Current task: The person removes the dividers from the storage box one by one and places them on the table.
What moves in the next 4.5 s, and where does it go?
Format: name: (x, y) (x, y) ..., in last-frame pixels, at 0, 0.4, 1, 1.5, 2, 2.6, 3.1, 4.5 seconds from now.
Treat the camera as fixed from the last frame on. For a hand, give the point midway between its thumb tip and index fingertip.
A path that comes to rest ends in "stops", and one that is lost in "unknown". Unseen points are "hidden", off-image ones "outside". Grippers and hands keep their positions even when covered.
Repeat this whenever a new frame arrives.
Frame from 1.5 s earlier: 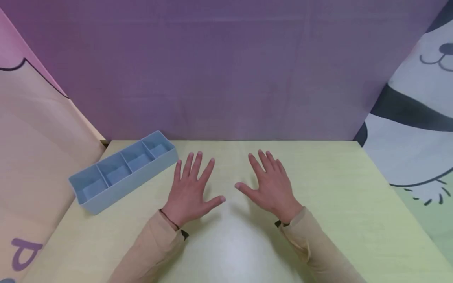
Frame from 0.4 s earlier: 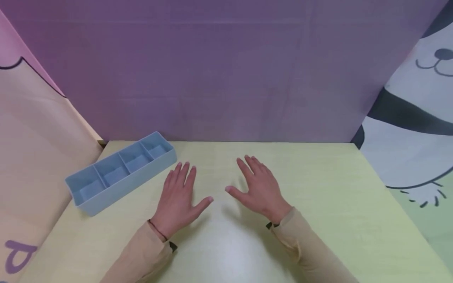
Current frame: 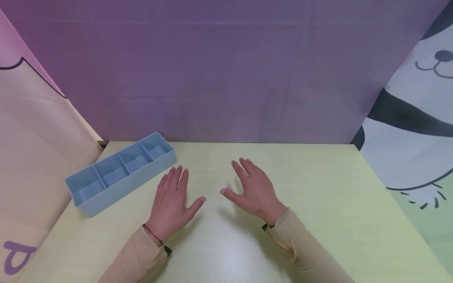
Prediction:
left hand: (196, 185) (188, 186) (166, 186) (150, 187) (128, 188) (103, 188) (91, 190) (80, 197)
right hand: (230, 176) (227, 172) (220, 169) (211, 170) (201, 170) (190, 162) (185, 158) (182, 146)

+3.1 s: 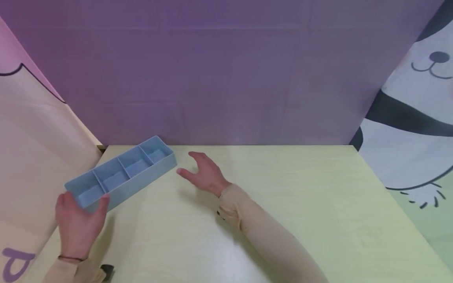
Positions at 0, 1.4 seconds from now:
left hand: (90, 195) (79, 202)
right hand: (185, 161) (182, 149)

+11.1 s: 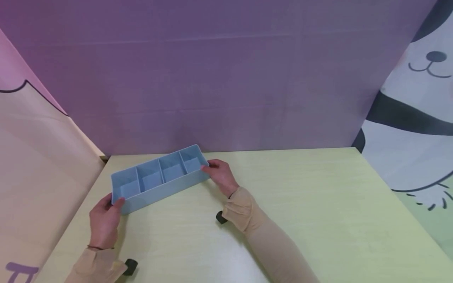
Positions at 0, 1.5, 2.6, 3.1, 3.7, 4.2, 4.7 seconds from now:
blue plastic storage box with dividers: (160, 179) (170, 178) (176, 177) (178, 176) (181, 175) (184, 175) (186, 175)
left hand: (118, 195) (127, 191) (133, 189) (135, 188) (139, 186) (142, 185) (145, 184)
right hand: (205, 165) (214, 165) (220, 166) (222, 166) (225, 166) (228, 166) (231, 167)

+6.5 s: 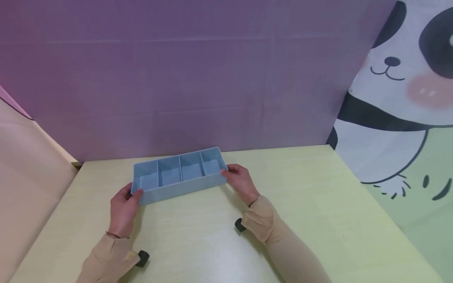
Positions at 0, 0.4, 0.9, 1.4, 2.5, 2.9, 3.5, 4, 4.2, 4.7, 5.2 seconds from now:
blue plastic storage box with dividers: (180, 176) (183, 176) (186, 175) (188, 175) (193, 174) (193, 174) (195, 172) (197, 172) (198, 172) (200, 172) (202, 173)
left hand: (136, 185) (139, 184) (144, 184) (146, 181) (150, 180) (150, 180) (153, 178) (154, 178) (156, 178) (157, 179) (160, 179)
right hand: (224, 169) (227, 170) (230, 170) (233, 171) (236, 172) (237, 171) (239, 171) (240, 171) (242, 171) (243, 171) (246, 171)

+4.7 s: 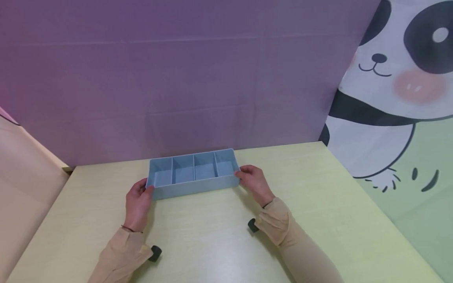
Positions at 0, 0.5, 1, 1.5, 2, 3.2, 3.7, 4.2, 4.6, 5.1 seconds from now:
blue plastic storage box with dividers: (194, 174) (197, 174) (199, 174) (202, 174) (205, 174) stops
left hand: (150, 182) (153, 182) (155, 182) (158, 182) (161, 181) (165, 180) stops
right hand: (238, 171) (241, 171) (244, 170) (246, 170) (249, 170) (251, 170) (252, 170) (252, 167) (253, 159) (249, 158)

